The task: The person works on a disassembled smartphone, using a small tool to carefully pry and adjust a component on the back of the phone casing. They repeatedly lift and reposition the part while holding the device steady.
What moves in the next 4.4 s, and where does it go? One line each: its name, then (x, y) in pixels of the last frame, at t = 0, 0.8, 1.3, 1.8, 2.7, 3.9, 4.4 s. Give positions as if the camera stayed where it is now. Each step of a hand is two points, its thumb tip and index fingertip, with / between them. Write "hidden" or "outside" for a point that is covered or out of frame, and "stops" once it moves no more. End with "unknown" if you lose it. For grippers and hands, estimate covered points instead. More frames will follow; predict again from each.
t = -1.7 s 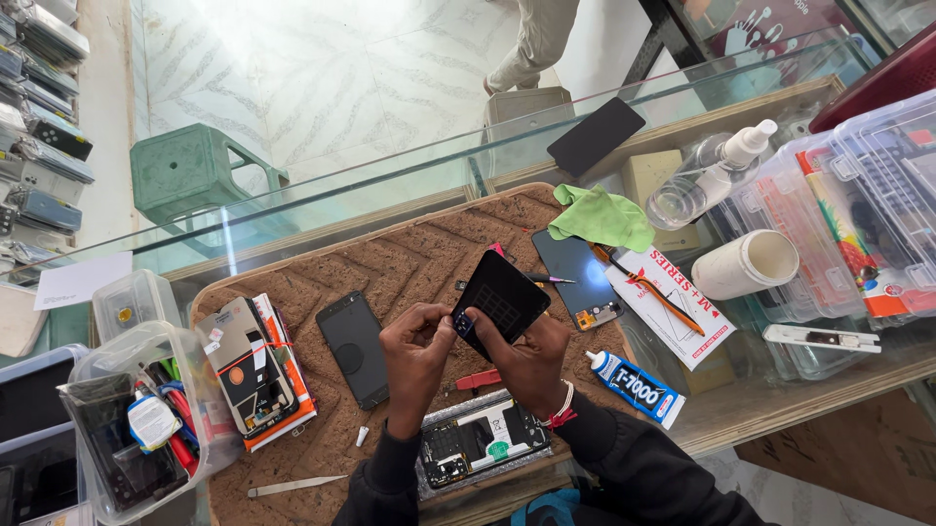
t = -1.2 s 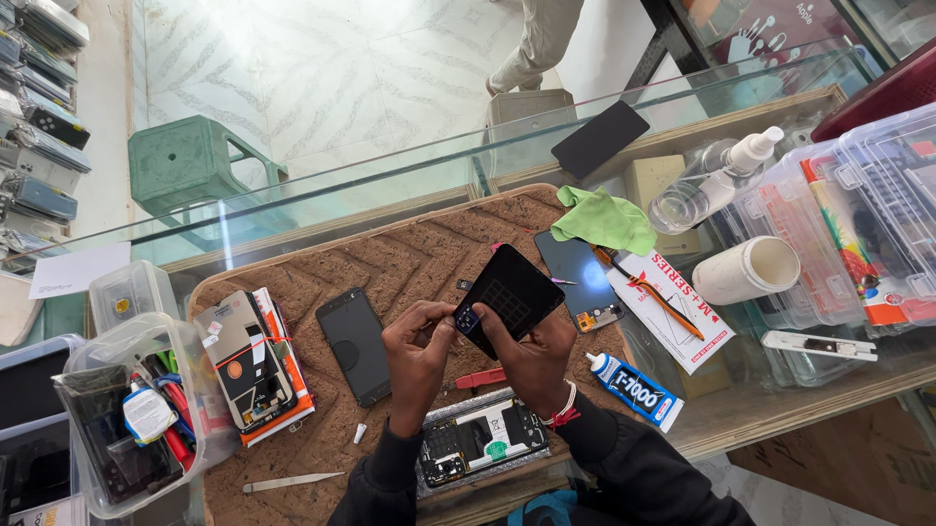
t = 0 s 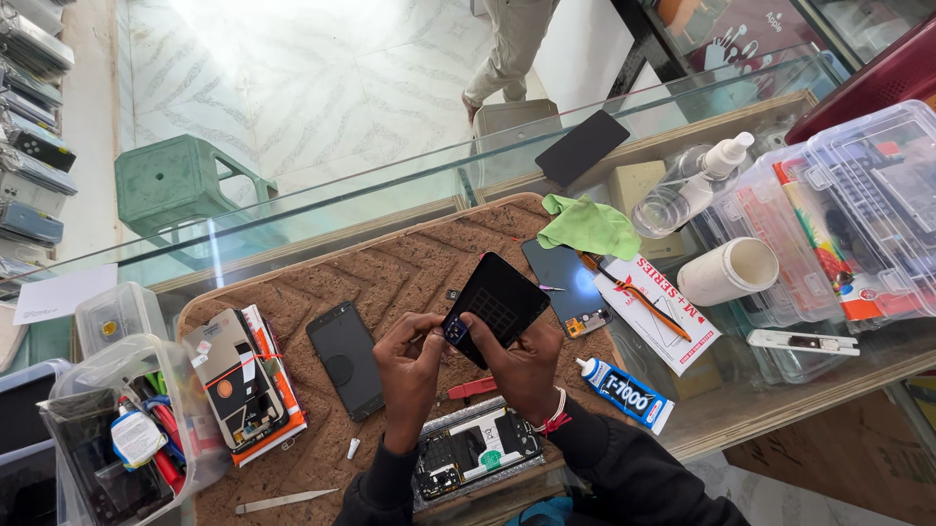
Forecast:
black phone back cover: (493, 308) (487, 312) (495, 306) (493, 310) (527, 306) (489, 314) (491, 308)
left hand: (436, 333)/(443, 324) (438, 335)/(443, 326) (438, 326)/(449, 318) (442, 323)/(445, 319) (379, 323)/(399, 329) (433, 324)/(437, 319) (436, 327)/(443, 318)
right hand: (468, 321)/(474, 316) (462, 327)/(471, 324) (471, 319)/(479, 314) (469, 321)/(477, 317) (495, 307)/(510, 305) (457, 323)/(466, 318) (461, 318)/(474, 311)

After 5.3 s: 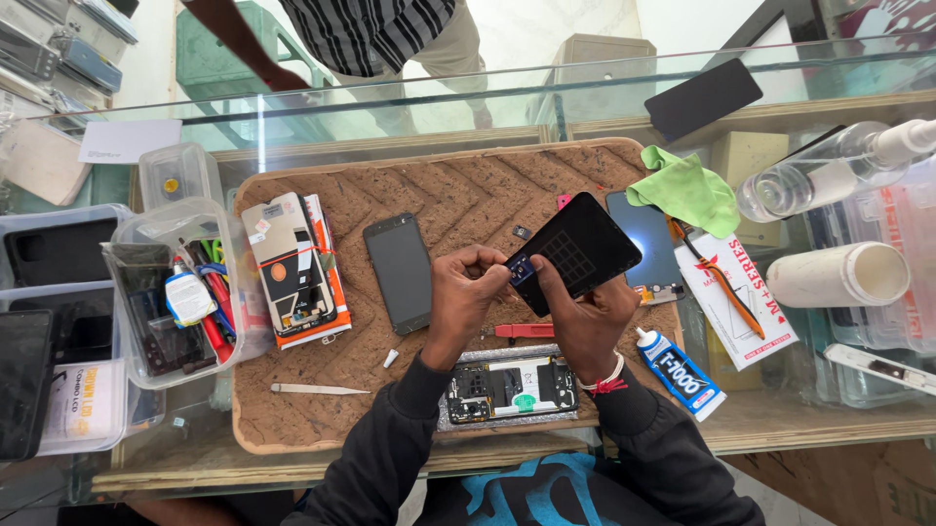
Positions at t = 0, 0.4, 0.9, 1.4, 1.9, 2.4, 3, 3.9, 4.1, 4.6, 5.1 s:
black phone back cover: (572, 254) (581, 249) (562, 255) (562, 255) (578, 249) (575, 248) (566, 248) (565, 254) (578, 250) (551, 265) (595, 231)
right hand: (538, 261)/(553, 260) (552, 255)/(565, 245) (537, 264)/(550, 255) (538, 264)/(551, 256) (552, 254)/(563, 252) (549, 256)/(563, 253) (542, 259)/(554, 253) (541, 261)/(554, 257) (553, 257)/(567, 253) (524, 268)/(539, 264) (564, 238)/(573, 232)

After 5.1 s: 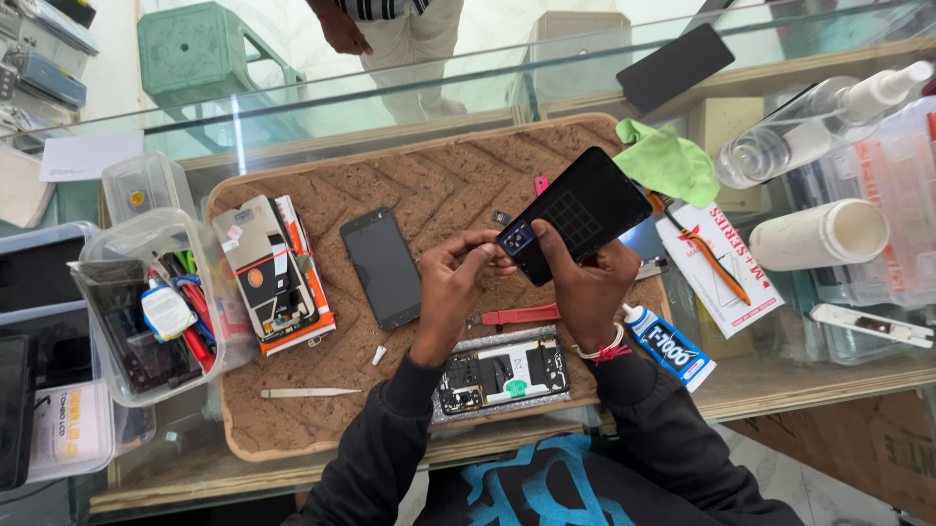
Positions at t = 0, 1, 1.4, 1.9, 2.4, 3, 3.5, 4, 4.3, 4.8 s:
black phone back cover: (573, 215) (471, 292) (551, 227) (558, 220) (492, 298) (556, 221) (524, 260) (501, 288) (554, 205) (557, 200)
left hand: (485, 243)/(499, 235) (475, 242)/(488, 244) (475, 242)/(487, 237) (477, 236)/(488, 230) (457, 233)/(470, 232) (468, 237)/(480, 230) (471, 230)/(481, 226) (475, 225)/(483, 233) (450, 231)/(465, 252) (473, 230)/(468, 232)
right hand: (541, 224)/(550, 217) (483, 289)/(484, 263) (522, 232)/(534, 231) (509, 231)/(517, 218) (481, 275)/(473, 248) (504, 231)/(511, 228) (493, 243)/(490, 222) (478, 247)/(483, 221) (509, 216)/(537, 200) (520, 214)/(546, 195)

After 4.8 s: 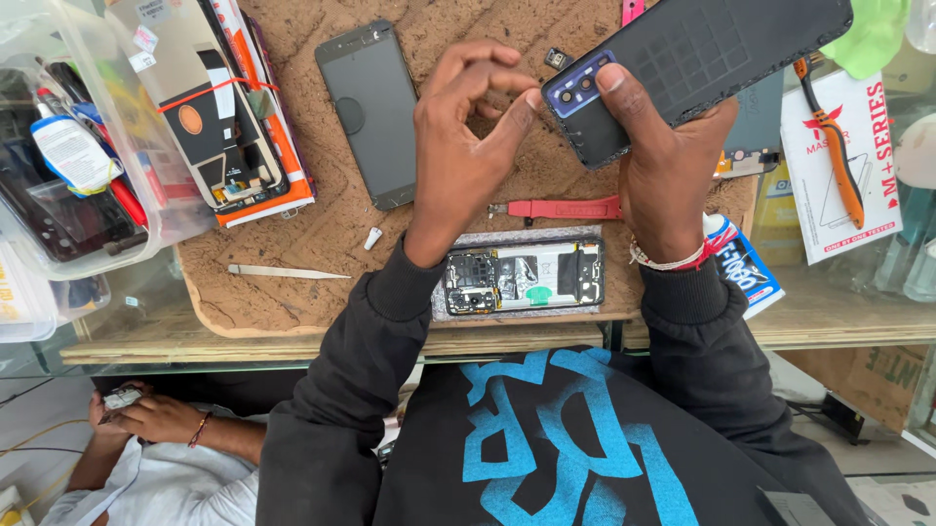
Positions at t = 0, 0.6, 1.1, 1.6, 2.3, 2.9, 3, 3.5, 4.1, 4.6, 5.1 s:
black phone back cover: (693, 61) (666, 66) (651, 76) (677, 81) (648, 120) (734, 125) (734, 124) (740, 126) (722, 104) (604, 128) (573, 167)
left hand: (528, 96)/(519, 97) (535, 104)/(547, 90) (540, 128)/(540, 112) (551, 130)/(556, 113) (557, 148)/(548, 137) (453, 119)/(472, 172) (460, 117)/(478, 173) (536, 140)/(563, 124) (509, 138)/(535, 165) (534, 143)/(542, 118) (503, 133)/(493, 58)
right hand: (617, 77)/(667, 44) (589, 97)/(629, 69) (570, 107)/(575, 104) (602, 118)/(601, 117) (582, 161)/(587, 148) (660, 149)/(657, 141) (656, 159)/(647, 152) (658, 157)/(650, 151) (682, 128)/(681, 110) (587, 189)/(571, 163) (644, 149)/(625, 139)

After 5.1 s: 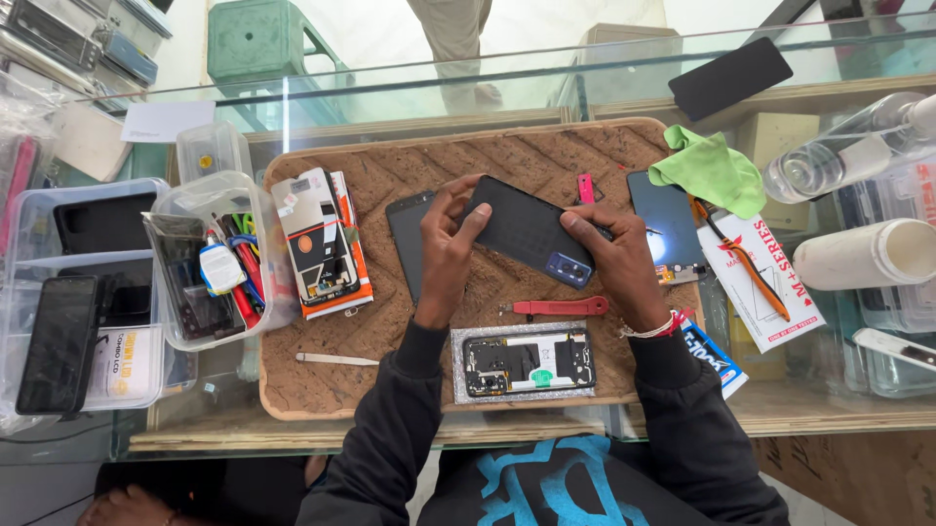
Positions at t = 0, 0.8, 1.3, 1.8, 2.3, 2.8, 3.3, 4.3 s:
black phone back cover: (532, 232) (580, 215) (569, 241) (551, 272) (539, 280) (539, 270) (544, 275) (537, 264)
left hand: (492, 214)/(486, 182) (540, 257)/(535, 243) (511, 220)/(514, 196) (511, 224)/(520, 213) (509, 224)/(515, 224) (500, 224)/(501, 223) (511, 229)/(508, 226) (503, 226)/(506, 223)
right hand: (567, 218)/(559, 218) (619, 200)/(601, 198) (570, 221)/(559, 219) (543, 246)/(540, 219) (530, 261)/(522, 231) (524, 250)/(515, 226) (528, 250)/(519, 230) (529, 249)/(514, 224)

